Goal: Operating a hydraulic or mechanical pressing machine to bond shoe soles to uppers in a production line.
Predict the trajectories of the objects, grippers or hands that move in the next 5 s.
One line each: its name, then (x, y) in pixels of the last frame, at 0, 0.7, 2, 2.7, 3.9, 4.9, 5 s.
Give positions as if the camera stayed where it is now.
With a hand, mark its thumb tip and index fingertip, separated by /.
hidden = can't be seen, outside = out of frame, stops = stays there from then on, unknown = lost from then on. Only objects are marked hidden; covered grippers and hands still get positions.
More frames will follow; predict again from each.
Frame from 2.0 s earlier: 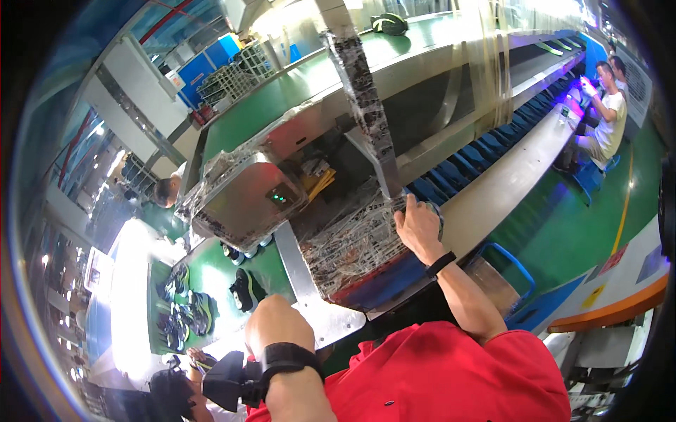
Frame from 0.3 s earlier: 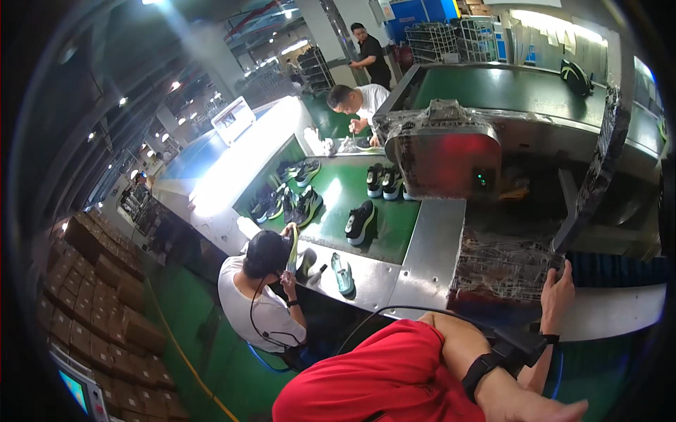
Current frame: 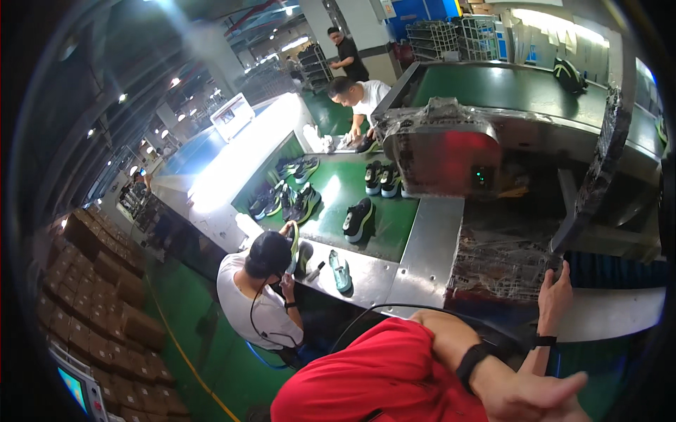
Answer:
black sneaker with green-blue sole: (569, 75) hidden (493, 74) (524, 279) outside hidden hidden
right hand: (553, 272)/(567, 261) (541, 280)/(558, 268) (540, 272)/(567, 259) (511, 304)/(548, 287) outside unknown

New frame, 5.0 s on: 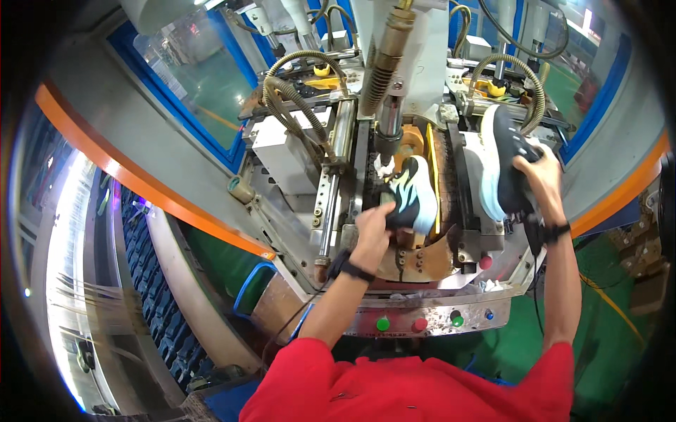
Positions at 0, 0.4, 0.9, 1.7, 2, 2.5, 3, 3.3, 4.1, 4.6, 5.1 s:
black sneaker with green-blue sole: (507, 164) (415, 174) (411, 180) (416, 179) (416, 179) (416, 179) hidden hidden hidden hidden hidden
black sneaker with flame pattern: (412, 196) (309, 288) (277, 346) (307, 358) (318, 369) (330, 385) outside outside outside stops
left hand: (392, 205)/(392, 204) (297, 328)/(298, 314) (268, 383)/(274, 377) (291, 387)/(297, 384) (303, 399)/(307, 397) (319, 413)/(323, 410) outside outside outside outside outside
right hand: (518, 160)/(527, 146) (415, 149)/(423, 139) (410, 167)/(417, 157) (360, 318)/(358, 312) (361, 317)/(358, 311) (360, 318)/(357, 310) (239, 333)/(230, 329) (149, 421)/outside unknown

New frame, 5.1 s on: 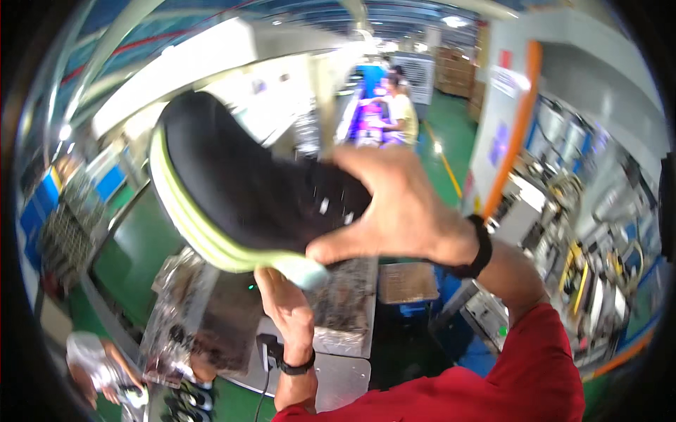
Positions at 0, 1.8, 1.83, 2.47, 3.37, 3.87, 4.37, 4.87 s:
black sneaker with lime sole: (248, 190) (565, 282) (563, 282) (570, 272) (570, 272) hidden hidden hidden
black sneaker with lime-blue sole: hidden (553, 265) (551, 261) (507, 265) (513, 286) (466, 329) (303, 421) outside
left hand: (311, 310)/(277, 257) (528, 277)/(524, 277) (523, 275)/(520, 274) (464, 280)/(460, 281) (470, 305)/(467, 306) (443, 356)/(436, 352) outside outside
right hand: (316, 246)/(330, 170) (575, 270)/(580, 272) (572, 270)/(576, 271) (524, 303)/(528, 297) (616, 203)/(621, 198) unknown

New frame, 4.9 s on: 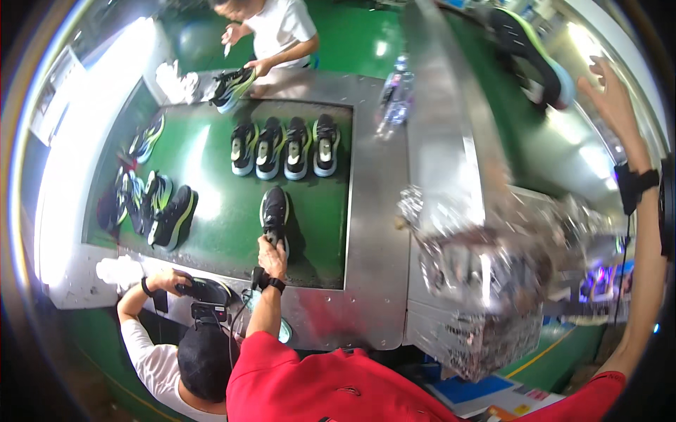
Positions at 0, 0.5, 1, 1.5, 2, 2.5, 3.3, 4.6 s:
black sneaker with lime-blue sole: (275, 218) (277, 214) (285, 226) (275, 240) stops
black sneaker with flame pattern: (531, 58) (531, 49) (567, 111) hidden outside outside outside outside
left hand: (279, 242)/(266, 237) (275, 250)/(260, 241) (288, 245)/(271, 234) (561, 374)/(569, 340) outside outside outside outside
right hand: (584, 80)/(594, 57) (539, 59)/(532, 22) (560, 113)/(578, 78) unknown

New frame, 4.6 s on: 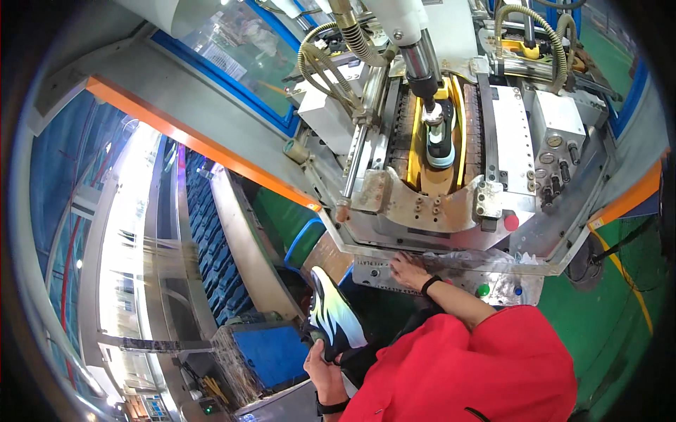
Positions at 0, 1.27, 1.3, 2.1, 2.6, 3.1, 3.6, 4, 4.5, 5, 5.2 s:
black sneaker with flame pattern: (334, 314) outside outside hidden hidden hidden hidden outside stops
left hand: (318, 342)/(321, 340) outside outside (321, 414)/(321, 412) outside/(233, 409) (146, 414)/(128, 370) (146, 402)/(127, 357) (161, 420)/(134, 375) outside outside outside
right hand: (392, 274)/(394, 266) (183, 334)/(179, 332) (179, 340)/(176, 338) (231, 321)/(236, 316) (226, 330)/(235, 324) (225, 339)/(232, 333) (227, 344)/(232, 337) (225, 339)/(229, 331) (228, 327)/(228, 320) (231, 321)/(229, 318) (227, 328)/(225, 323)

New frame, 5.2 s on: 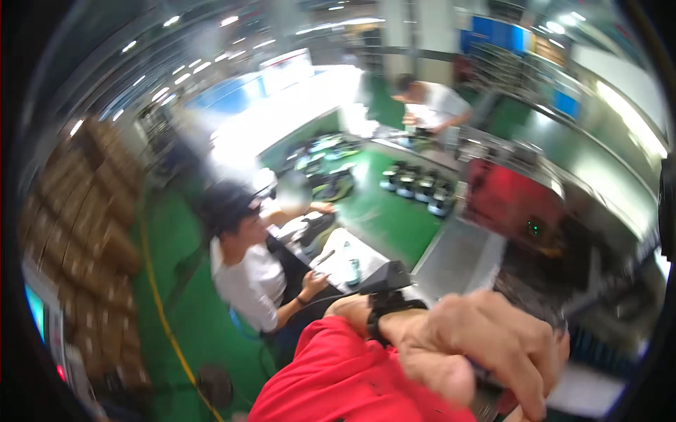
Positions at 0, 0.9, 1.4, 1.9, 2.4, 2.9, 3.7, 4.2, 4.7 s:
black sneaker with green sole: hidden hidden hidden hidden hidden hidden (612, 164) (610, 160) (628, 178)
right hand: (561, 334)/(566, 332) (554, 330)/(554, 337) (554, 331)/(556, 337) (554, 334)/(561, 336) (553, 338)/(560, 336) (552, 342)/(558, 340) (543, 340)/(550, 339) (545, 336)/(552, 336) (549, 333)/(554, 333)

